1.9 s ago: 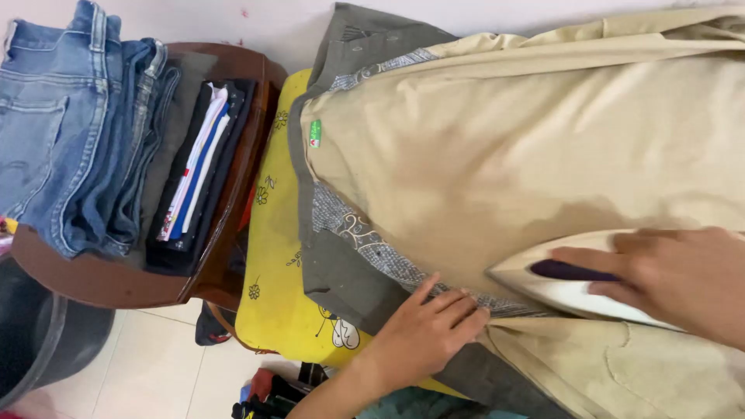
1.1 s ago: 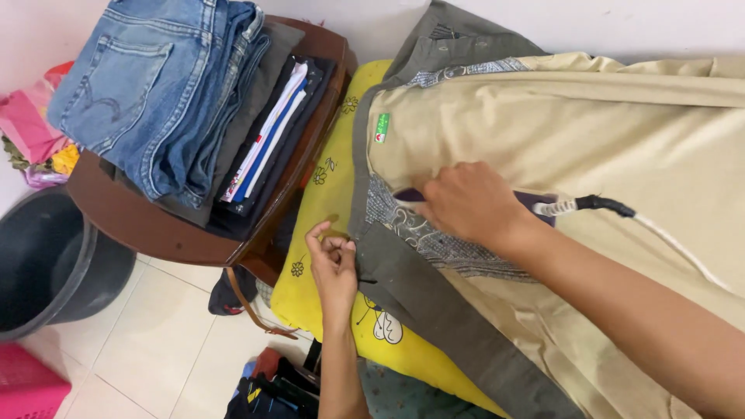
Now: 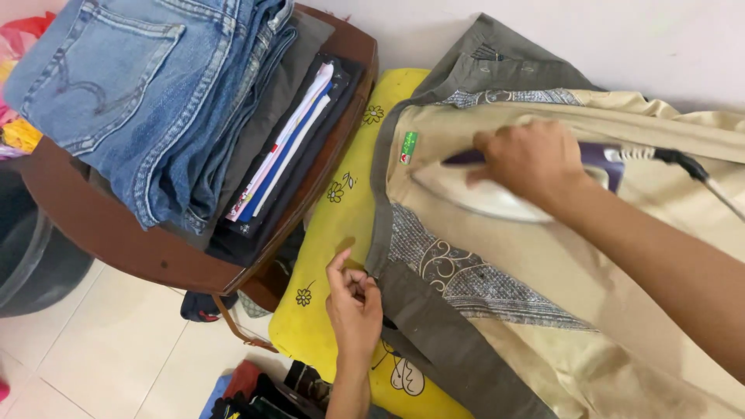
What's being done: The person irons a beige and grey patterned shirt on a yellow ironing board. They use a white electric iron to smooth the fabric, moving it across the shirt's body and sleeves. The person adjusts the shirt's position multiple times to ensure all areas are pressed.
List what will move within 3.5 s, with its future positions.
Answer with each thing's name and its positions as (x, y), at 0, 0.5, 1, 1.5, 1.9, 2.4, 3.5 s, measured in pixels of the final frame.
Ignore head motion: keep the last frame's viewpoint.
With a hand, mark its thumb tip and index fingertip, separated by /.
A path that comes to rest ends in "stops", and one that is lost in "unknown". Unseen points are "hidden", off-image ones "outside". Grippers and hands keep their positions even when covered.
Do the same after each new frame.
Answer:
white and purple electric iron: (518, 180) (642, 309) outside outside outside outside outside
beige and grey patterned shirt: (588, 244) (603, 252) (591, 252) (584, 261) (576, 261) stops
left hand: (366, 282)/(349, 250) (362, 281)/(342, 250) (361, 282)/(340, 251) (353, 280)/(331, 250) (351, 279)/(330, 252) (347, 279)/(324, 251) (349, 281)/(331, 253)
right hand: (466, 181)/(497, 157) (561, 315)/(597, 283) (695, 151)/outside outside outside outside outside

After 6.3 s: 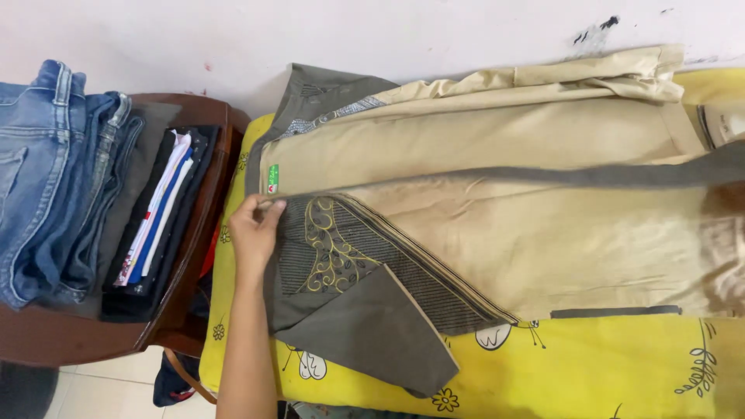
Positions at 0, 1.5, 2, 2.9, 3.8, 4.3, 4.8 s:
white and purple electric iron: (725, 126) (725, 126) (725, 126) (725, 126) (725, 126) (625, 168) (544, 202)
beige and grey patterned shirt: (454, 209) (443, 208) (451, 208) (462, 202) (464, 199) (453, 211) (429, 206)
left hand: (285, 207)/(279, 201) (373, 389)/(400, 350) (369, 387)/(370, 310) (339, 174)/(311, 146) (350, 245)/(334, 212) (265, 285)/(237, 275) (265, 262)/(237, 245)

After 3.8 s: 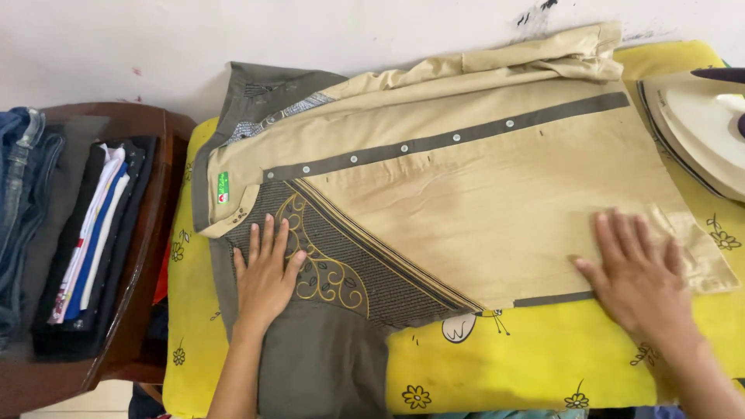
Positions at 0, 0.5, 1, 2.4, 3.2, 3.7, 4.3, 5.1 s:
white and purple electric iron: (704, 126) (562, 175) (465, 208) (238, 321) (198, 274) (201, 284) (147, 308) (170, 280)
beige and grey patterned shirt: (413, 196) (408, 206) (378, 205) (338, 213) (338, 214) (331, 219) (326, 210) (337, 209)
left hand: (303, 253)/(285, 220) (218, 304)/(186, 297) (214, 280)/(182, 265) (214, 258)/(223, 271) (208, 262)/(222, 271) (213, 278)/(227, 295) (233, 313)/(240, 329) (238, 325)/(242, 336)

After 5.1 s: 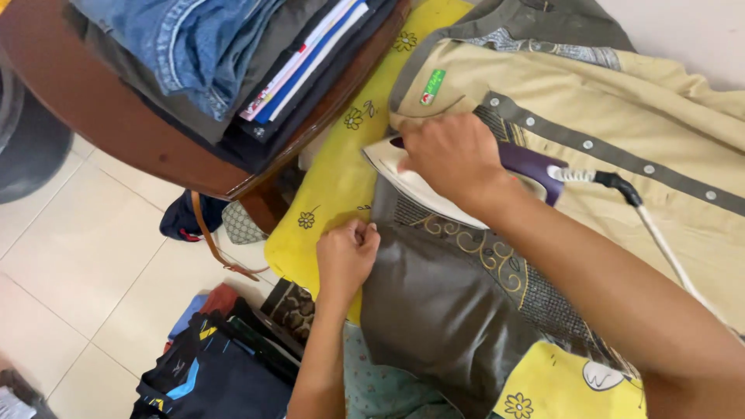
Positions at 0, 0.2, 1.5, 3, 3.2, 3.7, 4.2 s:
white and purple electric iron: (463, 177) (479, 195) (684, 355) (654, 231) (647, 232) (724, 282) outside
beige and grey patterned shirt: (559, 192) (555, 206) (595, 218) (591, 212) (586, 208) stops
left hand: (371, 230)/(366, 241) (368, 232)/(362, 244) (499, 347)/(498, 353) (579, 193)/(574, 150) stops
right hand: (402, 165)/(421, 146) (420, 180)/(442, 159) (599, 367)/(623, 343) (643, 174)/(635, 147) (641, 173)/(633, 145) outside/(717, 190) outside

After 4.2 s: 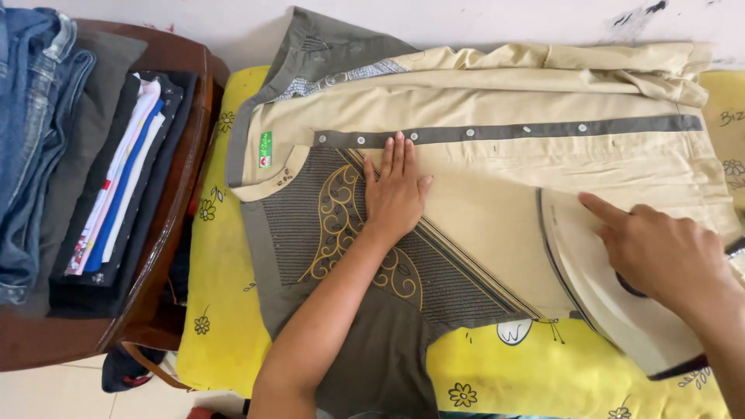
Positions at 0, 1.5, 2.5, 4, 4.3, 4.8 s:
white and purple electric iron: (629, 279) (696, 264) outside (430, 209) (383, 176) (346, 177)
left hand: (429, 177)/(409, 141) (428, 177)/(408, 141) (426, 176)/(410, 138) (294, 179)/(280, 174) (264, 171)/(249, 149) (236, 139)/(227, 128)
right hand: (602, 234)/(586, 194) (686, 213)/(671, 183) (726, 271)/outside (389, 211)/(395, 196) (334, 174)/(347, 149) (296, 174)/(307, 156)

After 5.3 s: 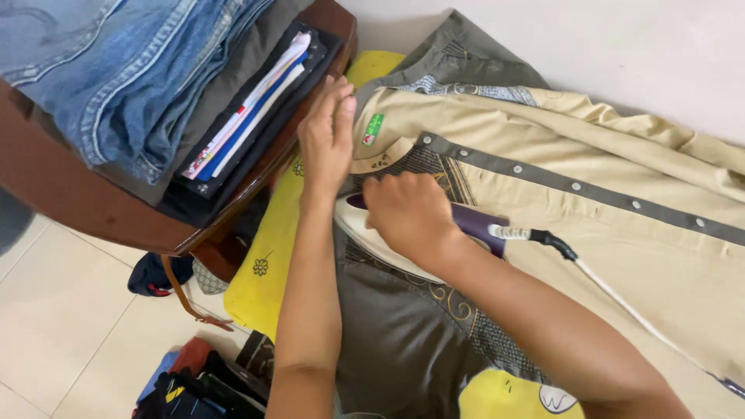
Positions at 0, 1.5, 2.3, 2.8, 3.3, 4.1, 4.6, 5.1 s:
white and purple electric iron: (417, 230) (601, 355) (653, 276) (717, 368) outside outside outside outside
left hand: (350, 97)/(353, 84) (391, 123)/(395, 121) (395, 126)/(400, 129) (400, 129)/(403, 129) (395, 127)/(400, 130) (390, 130)/(395, 130) stops
right hand: (367, 212)/(381, 201) (567, 350)/(529, 296) (659, 235)/(652, 194) (734, 338)/(727, 288) outside outside outside outside

